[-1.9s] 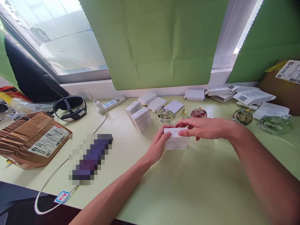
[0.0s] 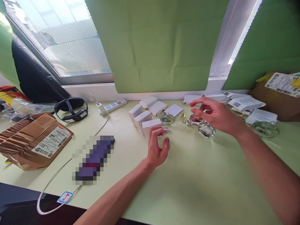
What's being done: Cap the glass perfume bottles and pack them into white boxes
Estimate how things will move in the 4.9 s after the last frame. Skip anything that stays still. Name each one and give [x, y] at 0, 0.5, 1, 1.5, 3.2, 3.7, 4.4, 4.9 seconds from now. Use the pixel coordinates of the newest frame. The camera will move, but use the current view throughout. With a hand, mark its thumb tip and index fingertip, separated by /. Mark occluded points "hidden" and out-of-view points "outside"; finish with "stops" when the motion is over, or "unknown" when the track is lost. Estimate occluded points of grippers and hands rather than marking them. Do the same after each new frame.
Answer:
round clear perfume bottle with silver nozzle: [207, 129] [207, 129] [209, 129] [207, 132] [198, 134] [198, 134] [196, 136] [214, 128]
white box with orange flower picture: hidden hidden hidden hidden hidden [202, 155] [198, 171] [196, 166]
left hand: [167, 138]/[167, 133] [186, 161]/[186, 164] [182, 157]/[183, 161] [182, 156]/[183, 161] [182, 151]/[185, 146] [182, 141]/[184, 141] [183, 145]/[181, 150] [181, 142]/[181, 146]
right hand: [192, 109]/[190, 107] [232, 123]/[232, 124] [215, 132]/[214, 129] [210, 134]/[208, 133] unknown

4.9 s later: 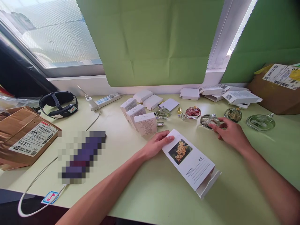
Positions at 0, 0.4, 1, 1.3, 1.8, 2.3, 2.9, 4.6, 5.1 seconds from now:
white box with orange flower picture: [190, 161] [185, 141] [183, 137] [184, 138] [184, 140] [186, 145] [182, 140] [184, 141] [190, 147]
left hand: [174, 137]/[175, 142] [168, 128]/[170, 131] [167, 126]/[168, 133] [167, 127]/[170, 132] [168, 128]/[171, 130] [170, 130]/[173, 137] [167, 127]/[171, 138] [175, 133]/[171, 131] [175, 139]/[173, 131]
right hand: [208, 123]/[213, 121] [214, 125]/[216, 127] [200, 139]/[188, 126] [201, 139]/[190, 125] [200, 142]/[189, 129] [204, 151]/[187, 132] [199, 147]/[186, 129] [251, 110]/[252, 122] [235, 118]/[252, 115]

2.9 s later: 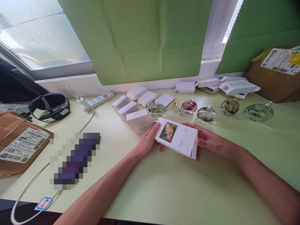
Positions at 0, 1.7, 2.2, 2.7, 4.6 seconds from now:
white box with orange flower picture: [177, 137] [179, 137] [185, 144] [185, 139] [178, 147]
left hand: [161, 124]/[166, 134] [169, 130]/[166, 128] [170, 136]/[168, 128] [160, 141]/[169, 139] [162, 138]/[165, 136]
right hand: [194, 142]/[181, 125] [248, 100]/[249, 112] [232, 109]/[250, 106] [200, 88]/[202, 86] unknown

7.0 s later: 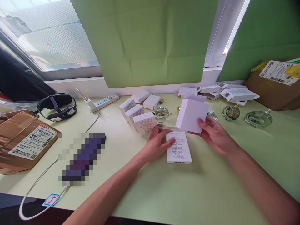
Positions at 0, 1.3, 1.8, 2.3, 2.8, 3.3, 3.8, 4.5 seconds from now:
white box with orange flower picture: [178, 148] [176, 136] [178, 138] [180, 140] [180, 140] [182, 134] [181, 132] [179, 131]
plain white cardboard insert: [193, 114] [180, 108] [181, 115] [186, 118] [187, 123] [184, 131] [181, 131] [179, 130]
left hand: [174, 139]/[172, 132] [175, 137]/[166, 120] [170, 134]/[168, 119] [171, 136]/[171, 122] [173, 138]/[172, 123] [173, 139]/[171, 125] [172, 140]/[170, 126] [168, 137]/[169, 125]
right hand: [199, 119]/[194, 114] [188, 120]/[187, 119] [188, 125]/[187, 120] [192, 129]/[189, 120] [191, 116]/[188, 118] [184, 131]/[195, 133] [189, 128]/[187, 128] [180, 129]/[182, 121]

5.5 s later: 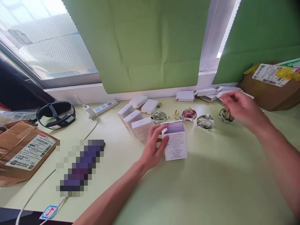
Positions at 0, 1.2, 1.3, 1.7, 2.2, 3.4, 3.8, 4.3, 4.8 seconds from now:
round clear perfume bottle with silver nozzle: [205, 122] [214, 122] [213, 123] [218, 113] [216, 115] [209, 119] stops
white box with orange flower picture: [175, 142] [207, 144] [211, 145] [210, 140] [208, 136] [196, 134] [190, 141] [192, 143] [203, 128]
round perfume bottle with amber flowers and gold nozzle: [226, 116] [226, 116] [226, 116] [226, 116] [226, 116] [226, 116] [229, 114] [234, 107] [212, 118]
left hand: [167, 138]/[170, 129] [199, 133]/[189, 131] [199, 132]/[192, 130] [197, 131]/[194, 131] [200, 128]/[196, 127] [180, 128]/[178, 129] [176, 133]/[174, 134] [187, 137]/[182, 130] [177, 131]/[176, 127]

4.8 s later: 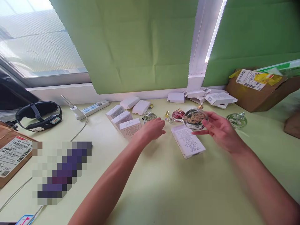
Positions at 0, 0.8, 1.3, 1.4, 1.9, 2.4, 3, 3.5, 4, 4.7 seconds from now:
round perfume bottle with amber flowers and gold nozzle: [195, 119] [183, 134] [183, 134] [183, 135] [181, 136] [172, 138] stops
tiny clear nozzle cap: hidden hidden [158, 120] [158, 120] [161, 118] [169, 122] [170, 131] [169, 131] [170, 131] hidden
left hand: [167, 132]/[166, 128] [152, 121]/[160, 111] [152, 119]/[157, 114] [152, 119]/[158, 117] [155, 119]/[157, 121] [169, 126]/[171, 122] [168, 133]/[171, 129] [171, 134]/[172, 130] [170, 134]/[172, 130] [171, 135]/[169, 125]
right hand: [203, 121]/[199, 114] [186, 134]/[182, 127] [185, 134]/[181, 128] [185, 134]/[181, 128] [183, 137]/[179, 129] [175, 140]/[173, 135] [175, 143]/[173, 135] [174, 143]/[172, 135] [174, 143]/[172, 135] [174, 144]/[172, 129]

